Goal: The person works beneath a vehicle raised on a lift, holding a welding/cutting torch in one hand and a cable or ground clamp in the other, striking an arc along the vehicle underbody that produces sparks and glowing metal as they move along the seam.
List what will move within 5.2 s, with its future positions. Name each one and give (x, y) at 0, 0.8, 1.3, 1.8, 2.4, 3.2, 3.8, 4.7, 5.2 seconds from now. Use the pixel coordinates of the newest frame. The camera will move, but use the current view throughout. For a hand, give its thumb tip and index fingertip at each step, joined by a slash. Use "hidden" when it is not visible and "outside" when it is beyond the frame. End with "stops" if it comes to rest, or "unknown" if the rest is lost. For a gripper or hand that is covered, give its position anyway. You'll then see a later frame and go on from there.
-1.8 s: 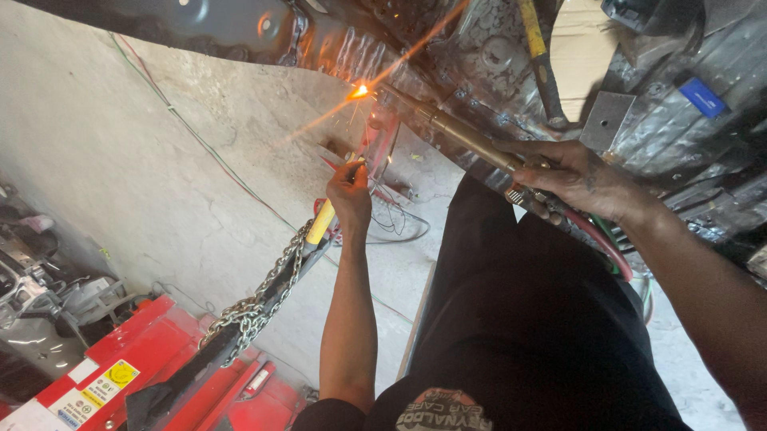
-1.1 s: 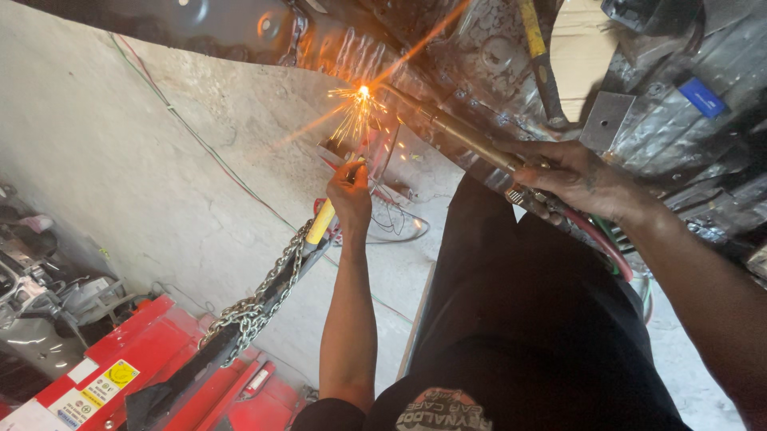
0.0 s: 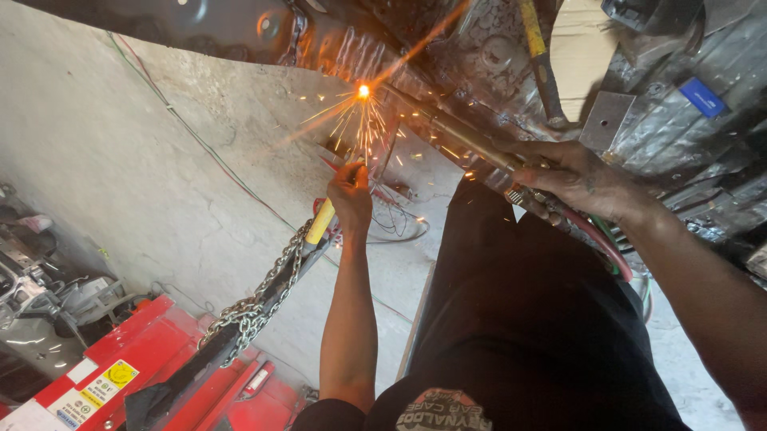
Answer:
brass gas welding torch: (479, 144) (479, 144) (480, 144) (480, 144) (480, 144) (481, 145) (479, 165) (483, 195) (478, 149)
thin bent filler wire: (362, 170) (362, 171) (362, 169) (362, 168) (362, 168) (366, 181) (353, 212) (326, 203) (326, 189)
left hand: (364, 169)/(363, 164) (363, 169)/(364, 162) (363, 168)/(363, 163) (363, 167)/(364, 162) (363, 167)/(363, 162) (365, 180)/(366, 177) (351, 215)/(351, 202) (323, 205)/(327, 197) (322, 192)/(324, 184)
right hand: (517, 173)/(502, 145) (518, 173)/(501, 145) (509, 170)/(496, 140) (515, 173)/(500, 145) (517, 173)/(502, 142) (515, 174)/(498, 147) (507, 201)/(493, 164) (520, 251)/(514, 206) (532, 189)/(508, 156)

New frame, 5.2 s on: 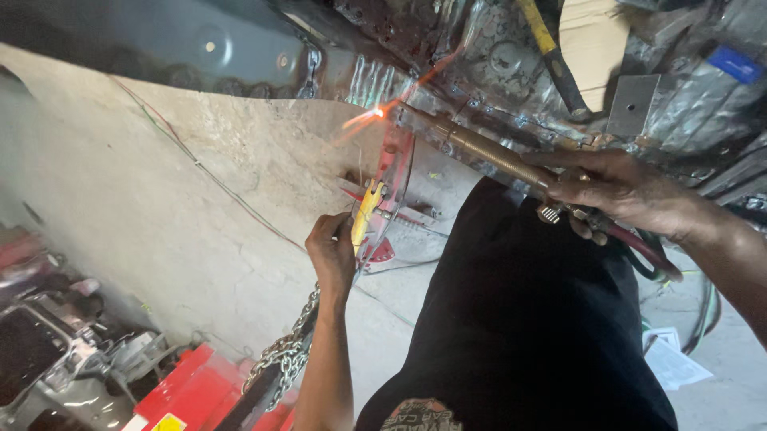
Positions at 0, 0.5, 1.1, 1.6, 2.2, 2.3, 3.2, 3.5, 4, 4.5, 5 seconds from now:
brass gas welding torch: (499, 156) (486, 149) (495, 158) (486, 151) stops
thin bent filler wire: (351, 218) (360, 206) (404, 246) (419, 267) (378, 232) (377, 230) (371, 217) stops
left hand: (348, 221)/(349, 213) (358, 206)/(358, 201) (394, 229)/(400, 231) (410, 260)/(416, 251) (373, 226)/(380, 225) (371, 224)/(378, 224) (363, 206)/(369, 207) stops
right hand: (563, 187)/(531, 158) (536, 181)/(513, 155) (557, 193)/(531, 164) (540, 186)/(516, 156) (541, 177)/(520, 154) (541, 178)/(520, 155) (539, 184)/(514, 159) stops

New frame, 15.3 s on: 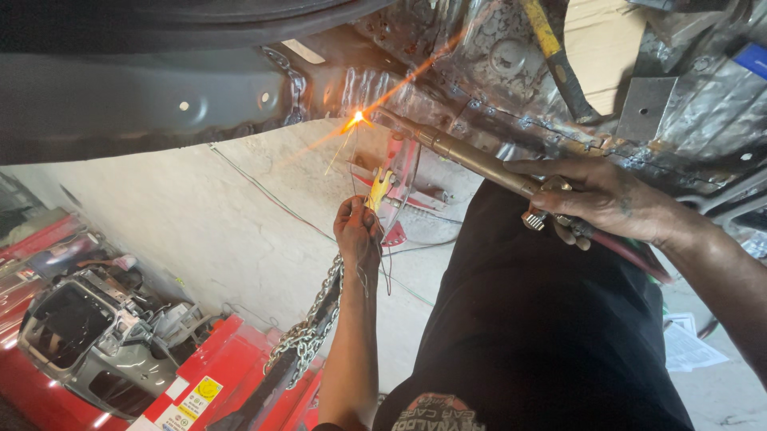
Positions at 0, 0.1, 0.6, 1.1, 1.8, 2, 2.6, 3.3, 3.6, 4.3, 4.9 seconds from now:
thin bent filler wire: (366, 208) (365, 208) (366, 208) (366, 208) (365, 207) (365, 207) (365, 207) (365, 206) (367, 206) (367, 225) (372, 231)
left hand: (354, 197)/(364, 199) (354, 198)/(364, 200) (354, 198)/(364, 200) (354, 198)/(364, 200) (354, 197)/(364, 199) (354, 197)/(364, 199) (354, 196)/(363, 197) (354, 196)/(364, 196) (356, 198)/(365, 198) (359, 226)/(366, 218) (362, 229)/(370, 226)

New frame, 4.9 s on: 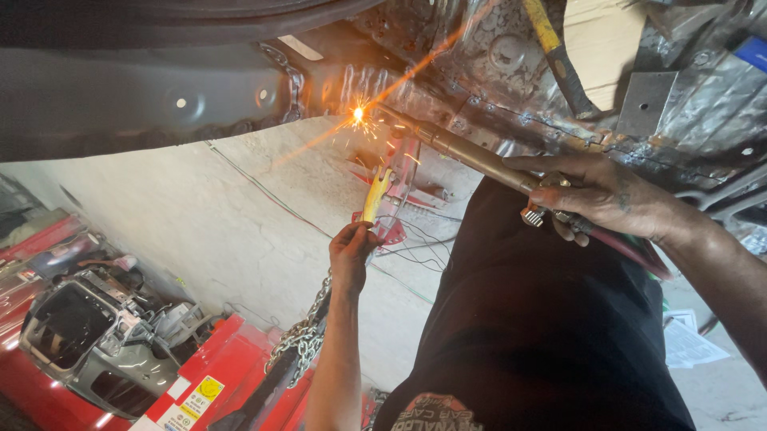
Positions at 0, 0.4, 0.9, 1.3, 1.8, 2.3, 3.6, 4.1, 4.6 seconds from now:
brass gas welding torch: (479, 158) (479, 159) (479, 159) (480, 159) (478, 160) (485, 169) (547, 174) (505, 151) (478, 135)
thin bent filler wire: (372, 229) (386, 234) (391, 231) (385, 223) (382, 222) (372, 225) (419, 232) (380, 238) (368, 231)
left hand: (362, 227)/(370, 224) (380, 231)/(383, 229) (392, 229)/(391, 229) (384, 222)/(385, 220) (377, 222)/(383, 217) (368, 224)/(374, 221) (411, 223)/(423, 224) (376, 237)/(382, 225) (369, 232)/(367, 222)
right hand: (534, 195)/(508, 164) (535, 198)/(512, 169) (540, 200)/(516, 169) (541, 198)/(515, 168) (534, 202)/(513, 170) (538, 209)/(515, 174) (634, 242)/(607, 188) (601, 190)/(548, 155) (541, 165)/(518, 136)

